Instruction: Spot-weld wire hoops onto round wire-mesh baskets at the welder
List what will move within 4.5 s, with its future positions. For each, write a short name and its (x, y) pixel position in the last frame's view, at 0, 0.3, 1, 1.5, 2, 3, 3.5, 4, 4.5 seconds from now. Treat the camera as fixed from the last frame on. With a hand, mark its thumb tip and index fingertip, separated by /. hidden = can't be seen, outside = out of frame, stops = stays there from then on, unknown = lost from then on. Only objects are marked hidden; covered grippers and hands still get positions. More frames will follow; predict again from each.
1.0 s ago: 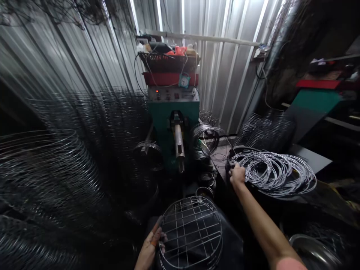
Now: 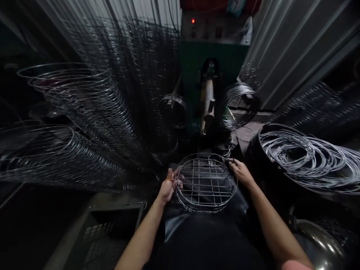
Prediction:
round wire-mesh basket: (206, 184) (205, 184) (204, 183) (204, 183) (203, 183) (203, 184) (205, 184) (201, 192) (201, 157)
thin wire hoop: (206, 180) (205, 181) (204, 182) (204, 182) (203, 182) (203, 183) (205, 184) (201, 192) hidden
small metal hand tool: (231, 160) (230, 166) (232, 173) (231, 174) (235, 183) (238, 171) (242, 176) (238, 185) (226, 170)
left hand: (171, 167)/(182, 167) (180, 171)/(181, 168) (183, 173)/(183, 169) (183, 174)/(183, 169) (178, 192)/(180, 176) (179, 168)/(175, 152) (213, 166)/(216, 165) (210, 172)/(213, 165) (200, 165)/(204, 137)
right hand: (229, 161)/(225, 160) (225, 166)/(222, 166) (227, 174)/(224, 168) (227, 175)/(222, 169) (227, 183)/(226, 176) (238, 171)/(235, 169) (242, 172)/(240, 170) (234, 182)/(232, 182) (225, 175)/(220, 174)

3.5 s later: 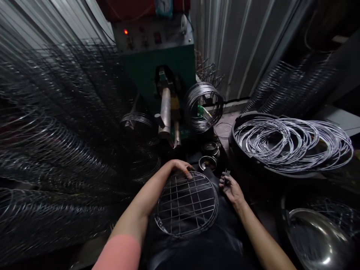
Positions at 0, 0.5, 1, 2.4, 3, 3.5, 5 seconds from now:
round wire-mesh basket: (187, 203) (178, 221) (159, 185) (171, 165) (171, 160) (170, 154) (168, 172)
thin wire hoop: (187, 203) (178, 221) hidden hidden hidden hidden hidden
small metal hand tool: (226, 179) (224, 191) (191, 193) (179, 161) (180, 152) (185, 146) (177, 177)
left hand: (191, 180)/(197, 176) (183, 193)/(188, 180) (169, 189)/(165, 157) (173, 168)/(169, 146) (173, 160)/(168, 141) (173, 152)/(167, 135) (164, 183)/(155, 161)
right hand: (225, 175)/(223, 173) (219, 189)/(219, 188) (190, 200)/(186, 199) (181, 165)/(175, 164) (180, 157)/(175, 152) (183, 145)/(182, 144) (180, 182)/(175, 184)

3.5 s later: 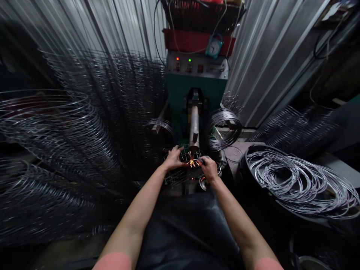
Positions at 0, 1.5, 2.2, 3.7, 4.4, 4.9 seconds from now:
round wire-mesh basket: (186, 166) (183, 184) (191, 183) (190, 170) (189, 163) (191, 169)
small metal hand tool: (200, 161) (190, 191) (195, 185) (197, 166) (223, 204) (222, 224)
left hand: (187, 165)/(184, 147) (175, 194)/(171, 169) (185, 190)/(184, 168) unknown
right hand: (198, 160)/(197, 159) (194, 197)/(188, 198) (195, 191)/(189, 184) (195, 171)/(193, 165) (221, 197)/(221, 196) (218, 221)/(216, 219)

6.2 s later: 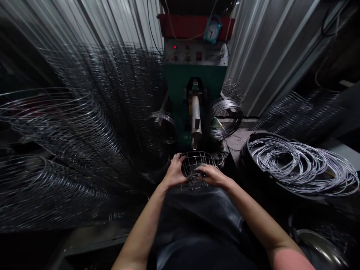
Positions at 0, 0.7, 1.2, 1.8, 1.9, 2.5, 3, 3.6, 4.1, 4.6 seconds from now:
round wire-mesh basket: (195, 170) (196, 164) (193, 160) (190, 149) (190, 149) (191, 151) (188, 161) (193, 172) stops
small metal hand tool: (199, 173) (199, 164) (200, 157) (222, 182) (222, 183) (227, 189) (223, 191) (201, 175) stops
left hand: (189, 178)/(186, 156) (191, 169)/(191, 150) (190, 163)/(187, 145) (188, 156)/(184, 139) (188, 155)/(183, 139) (186, 166)/(173, 143) (184, 169)/(172, 152) (187, 180)/(188, 158) stops
right hand: (198, 178)/(193, 171) (197, 165)/(196, 165) (197, 158)/(196, 152) (221, 180)/(219, 178) (221, 180)/(219, 179) (225, 184)/(223, 182) (221, 194)/(218, 189) (198, 175)/(194, 174) stops

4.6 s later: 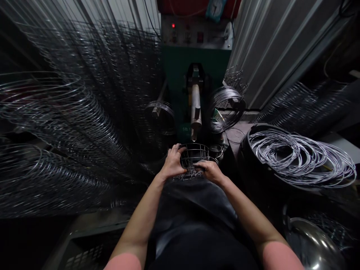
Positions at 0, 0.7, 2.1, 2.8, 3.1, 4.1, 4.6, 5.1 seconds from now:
round wire-mesh basket: (190, 162) (191, 162) (192, 162) (192, 159) (193, 157) (190, 145) (189, 145) (186, 146)
small metal hand tool: (199, 166) (224, 192) (199, 166) (196, 160) (197, 155) (215, 171) (220, 172) (217, 179)
left hand: (186, 169)/(185, 148) (186, 172)/(185, 150) (187, 170)/(187, 149) (189, 164)/(187, 144) (190, 160)/(188, 140) (188, 146)/(182, 131) (188, 147)/(182, 129) (182, 159)/(169, 141)
right hand: (197, 168)/(191, 165) (231, 194)/(226, 194) (198, 169)/(193, 167) (197, 162)/(192, 160) (197, 157)/(193, 155) (213, 166)/(214, 165) (218, 170)/(217, 171) (213, 182)/(211, 177)

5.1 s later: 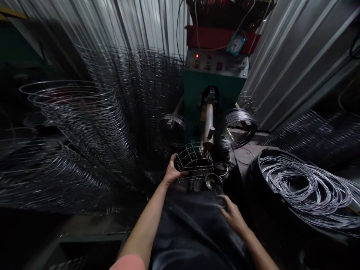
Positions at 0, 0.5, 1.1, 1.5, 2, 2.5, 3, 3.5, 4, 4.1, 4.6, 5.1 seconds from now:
round wire-mesh basket: (193, 161) (195, 180) (198, 184) (198, 189) (197, 182) (197, 172) (196, 167) (196, 163) (196, 161) (195, 161) (193, 169) (197, 182)
small metal hand tool: (222, 202) (202, 181) (207, 189) (205, 197) (203, 187) (203, 173) (204, 166) (218, 192) (225, 199) (223, 209) (209, 188) (202, 185)
left hand: (187, 174)/(177, 153) (190, 190)/(196, 167) (196, 194)/(202, 170) (194, 205)/(201, 175) (195, 190)/(197, 167) (196, 177)/(197, 157) (197, 169)/(197, 151) (198, 163)/(196, 146) (195, 164)/(191, 144) (188, 169)/(184, 146) (183, 178)/(178, 158) (189, 189)/(192, 166)
right hand: (218, 205)/(216, 199) (202, 183)/(200, 183) (205, 191)/(202, 190) (205, 202)/(200, 195) (204, 191)/(199, 187) (202, 176)/(199, 174) (202, 168)/(199, 166) (216, 188)/(213, 186) (223, 200)/(220, 199) (222, 208)/(219, 206) (206, 192)/(202, 191) (199, 187)/(197, 185)

